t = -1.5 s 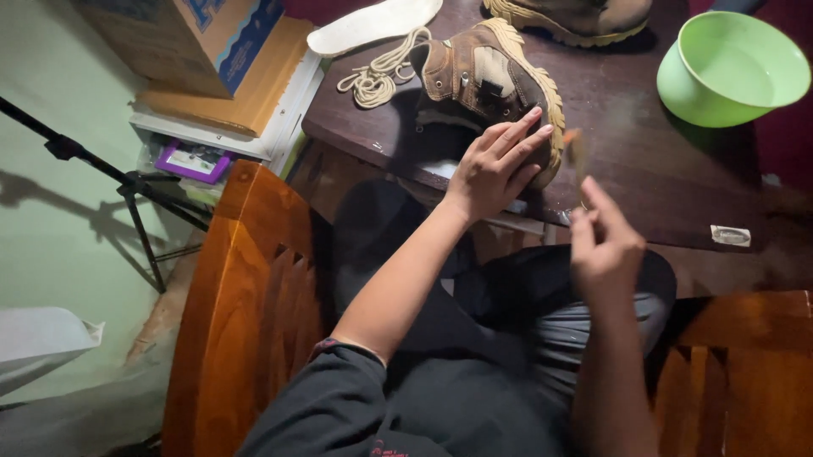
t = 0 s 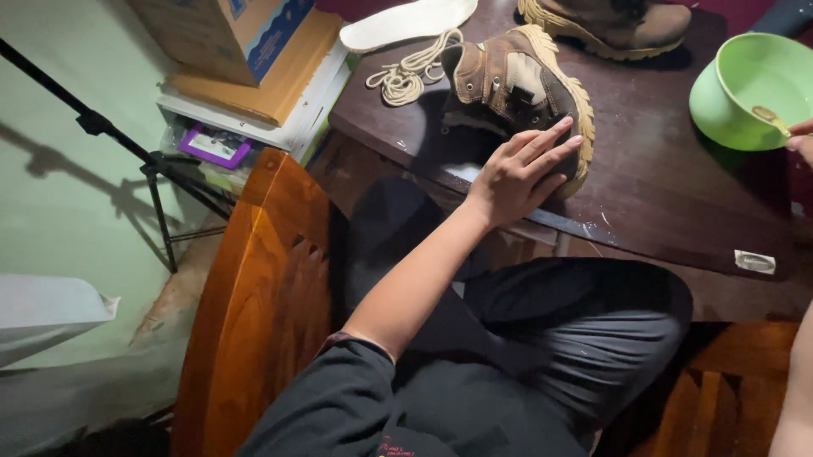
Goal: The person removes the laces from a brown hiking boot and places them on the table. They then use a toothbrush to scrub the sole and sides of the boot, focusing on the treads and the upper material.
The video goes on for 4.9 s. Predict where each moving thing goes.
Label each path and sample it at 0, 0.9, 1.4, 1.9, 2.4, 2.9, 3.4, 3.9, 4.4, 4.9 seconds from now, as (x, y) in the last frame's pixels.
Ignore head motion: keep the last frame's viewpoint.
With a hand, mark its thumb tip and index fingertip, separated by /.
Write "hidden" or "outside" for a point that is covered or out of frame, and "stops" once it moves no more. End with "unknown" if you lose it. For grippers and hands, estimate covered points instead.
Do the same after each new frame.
yellow toothbrush: (777, 124) (584, 202) (598, 107) (594, 151) (596, 178) (584, 99) (589, 167) (603, 132) (583, 109) (574, 204)
left hand: (564, 170)/(579, 141) (570, 178)/(582, 137) (566, 176)/(579, 142) (575, 189)/(579, 142) (572, 179)/(580, 144) (574, 191)/(581, 142) (576, 193)/(581, 141) (570, 197)/(579, 142) (555, 200)/(574, 145) (550, 197)/(567, 141)
right hand: (794, 128)/(792, 116) (579, 236)/(585, 214) (605, 126)/(598, 114) (594, 178)/(598, 159) (600, 214)/(603, 191) (593, 119)/(587, 102) (591, 201)/(594, 175) (602, 164)/(602, 142) (583, 137)/(579, 121) (571, 241)/(576, 216)

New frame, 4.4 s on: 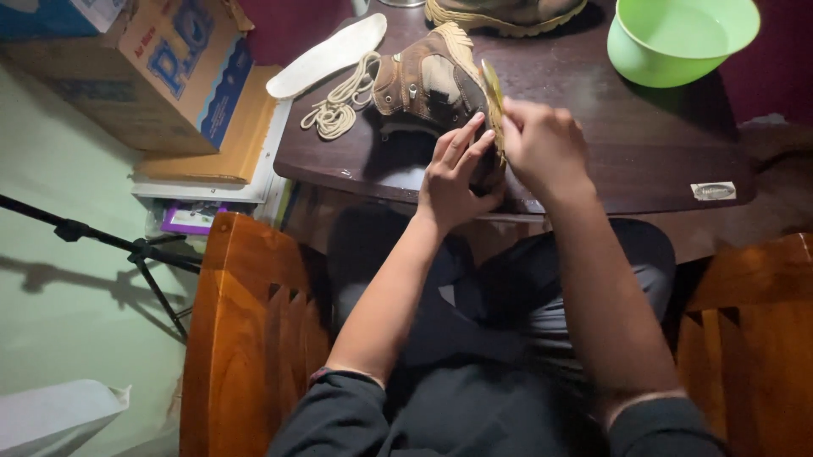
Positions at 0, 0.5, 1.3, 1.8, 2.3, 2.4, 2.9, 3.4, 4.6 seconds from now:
yellow toothbrush: (497, 96) (508, 188) (504, 199) (508, 80) (504, 158) (499, 132) (499, 188) (498, 113) (509, 145)
right hand: (504, 122)/(498, 108) (517, 223)/(513, 198) (508, 231)/(507, 209) (513, 102)/(514, 88) (508, 190)/(508, 168) (507, 160)/(507, 139) (506, 228)/(505, 204) (505, 145)/(503, 125) (521, 182)/(519, 155)

